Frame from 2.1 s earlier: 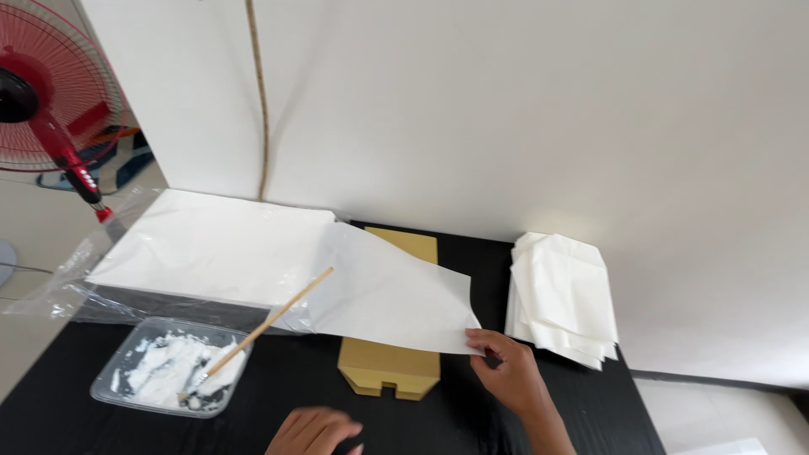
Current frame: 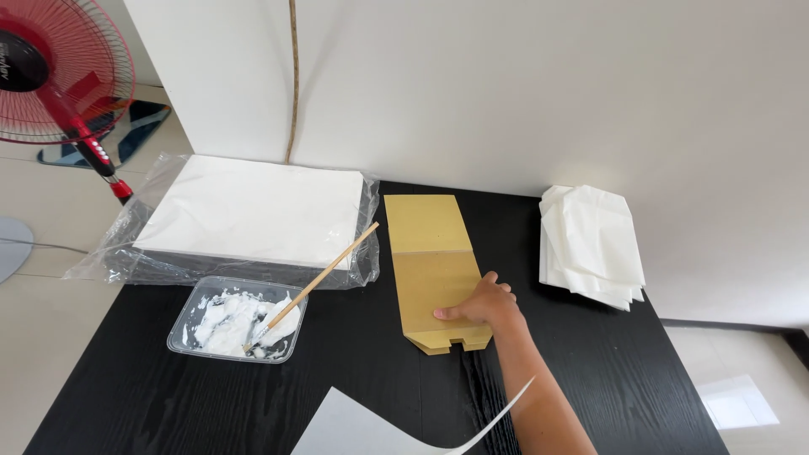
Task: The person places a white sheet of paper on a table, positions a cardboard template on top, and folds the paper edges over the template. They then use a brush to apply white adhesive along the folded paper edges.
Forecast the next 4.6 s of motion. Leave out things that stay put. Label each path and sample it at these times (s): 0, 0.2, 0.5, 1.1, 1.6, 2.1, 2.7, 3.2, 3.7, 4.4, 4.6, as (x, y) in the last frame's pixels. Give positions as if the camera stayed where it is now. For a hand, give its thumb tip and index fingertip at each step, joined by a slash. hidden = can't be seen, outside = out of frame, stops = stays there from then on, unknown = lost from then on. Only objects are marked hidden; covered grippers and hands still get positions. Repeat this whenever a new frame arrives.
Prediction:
white sheet of paper: hidden hidden hidden (400, 399) (423, 416) outside (465, 454) stops
yellow-brown cardboard template: (434, 268) (438, 270) (469, 254) (616, 304) (640, 329) (498, 359) (470, 345) (469, 337) (461, 327) stops
right hand: (433, 316)/(491, 285) (441, 317)/(490, 294) (497, 311)/(511, 297) (656, 363)/(661, 352) (675, 396)/(689, 386) (541, 410)/(548, 375) (505, 403)/(530, 364) (501, 387)/(528, 353) (477, 395)/(501, 360) (477, 395)/(497, 360) (469, 400)/(492, 359)

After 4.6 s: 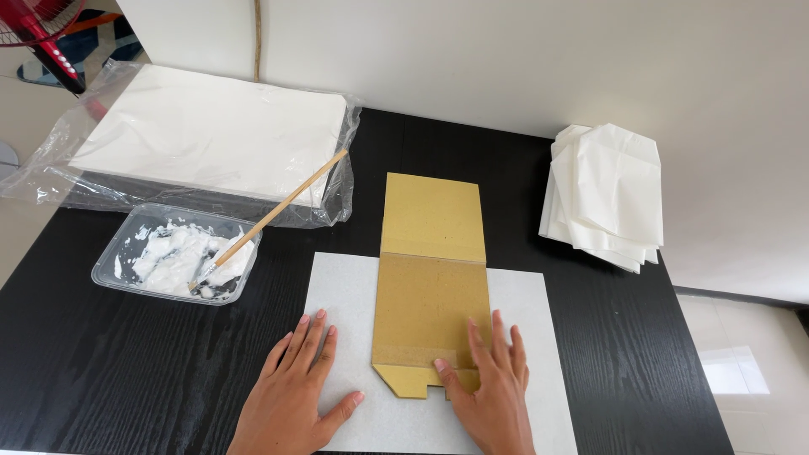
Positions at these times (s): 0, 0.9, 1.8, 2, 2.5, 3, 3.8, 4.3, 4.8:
left hand: (359, 394)/(334, 328) (395, 343)/(369, 282) (399, 316)/(384, 252) (401, 315)/(384, 251) (402, 312)/(382, 249) (399, 310)/(381, 249) (401, 315)/(381, 251) (399, 317)/(380, 249) (400, 314)/(391, 259)
right hand: (439, 363)/(471, 320) (418, 404)/(455, 333) (492, 390)/(569, 373) (490, 396)/(568, 384) (497, 408)/(575, 400) (494, 409)/(567, 398) (533, 386)/(536, 390) (541, 383)/(572, 373) (476, 266)/(490, 244)

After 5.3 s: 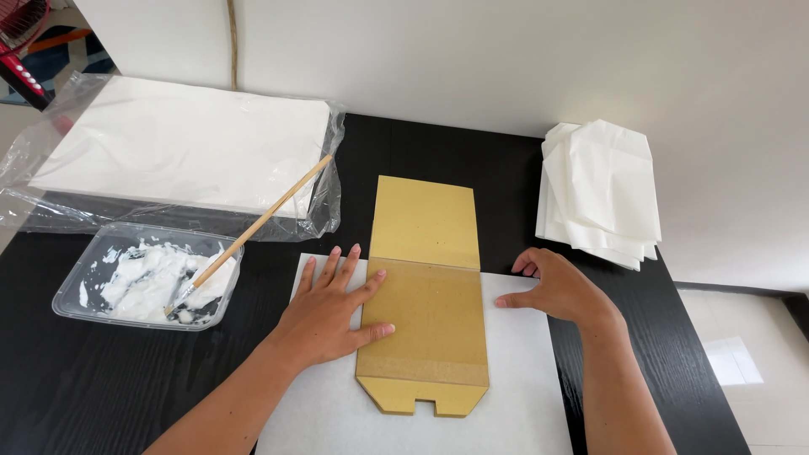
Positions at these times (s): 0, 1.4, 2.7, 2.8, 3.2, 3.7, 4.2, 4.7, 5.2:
right hand: (498, 306)/(515, 275) (517, 289)/(519, 276) (523, 291)/(525, 275) (523, 291)/(525, 275) (523, 291)/(525, 276) (524, 291)/(524, 274) (524, 290)/(525, 274) (525, 291)/(525, 274) (525, 290)/(535, 260)

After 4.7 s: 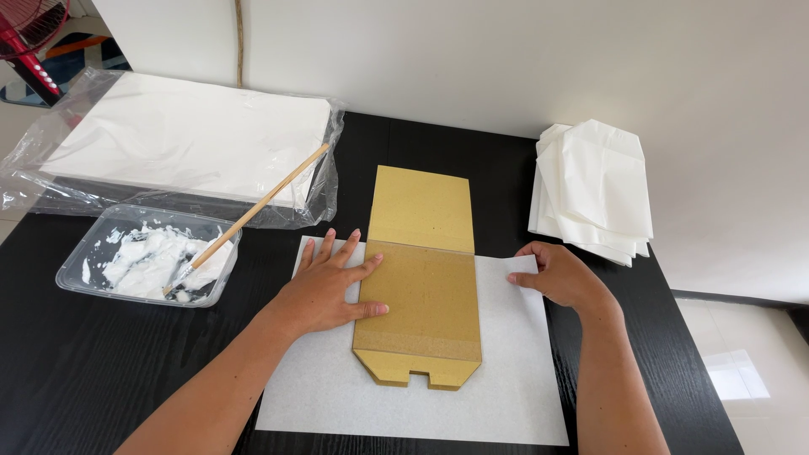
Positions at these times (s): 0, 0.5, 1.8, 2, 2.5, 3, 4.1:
white sheet of paper: (415, 402) (418, 401) (418, 401) (421, 402) (419, 399) (420, 396) (411, 353)
left hand: (390, 307)/(380, 260) (391, 308)/(381, 260) (353, 272)/(332, 255) (356, 276)/(334, 247) (351, 265)/(317, 234) (349, 258)/(352, 269) (412, 308)/(410, 274)
right hand: (518, 282)/(518, 267) (516, 280)/(527, 252) (437, 330)/(453, 253) (438, 330)/(453, 254) (436, 327)/(452, 253) (434, 322)/(453, 251) (433, 309)/(451, 250)

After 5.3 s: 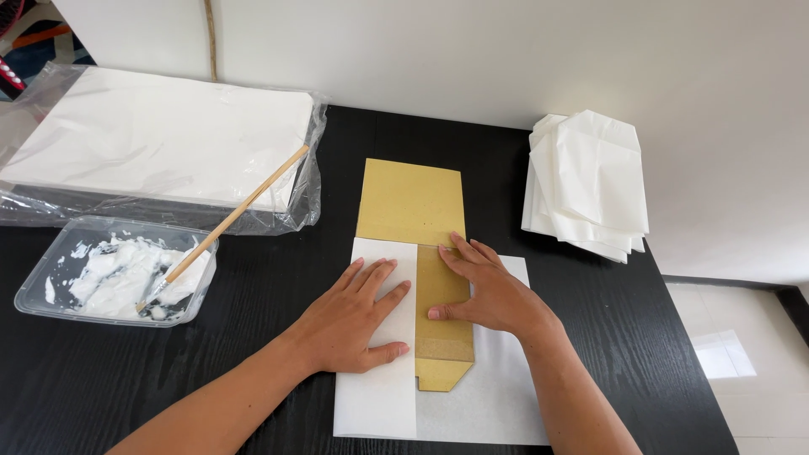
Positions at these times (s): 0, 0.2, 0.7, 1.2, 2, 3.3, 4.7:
white sheet of paper: (404, 335) (409, 333) (409, 338) (410, 344) (415, 355) (412, 344) (413, 332)
left hand: (407, 350)/(408, 289) (409, 350)/(413, 284) (411, 363)/(414, 285) (407, 370)/(411, 303) (408, 442)/(420, 316) (434, 314)/(434, 272) (437, 360)/(421, 267)
right hand: (426, 318)/(444, 251) (432, 314)/(448, 248) (436, 316)/(449, 248) (435, 316)/(448, 249) (440, 320)/(451, 251) (436, 322)/(449, 255) (455, 285)/(448, 253)

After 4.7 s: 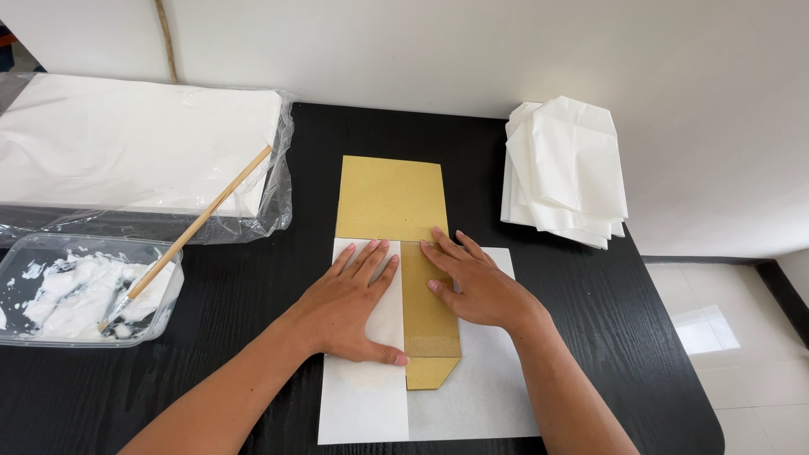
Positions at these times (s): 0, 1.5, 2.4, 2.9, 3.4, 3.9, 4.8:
left hand: (416, 361)/(398, 266) (415, 371)/(398, 265) (411, 332)/(398, 263) (404, 315)/(397, 263) (400, 299)/(398, 253) stops
right hand: (433, 283)/(426, 250) (454, 266)/(450, 274) (424, 279)/(420, 284) (447, 279)/(438, 254) (399, 408)/(428, 323) outside/(428, 405) (448, 347)/(444, 297)

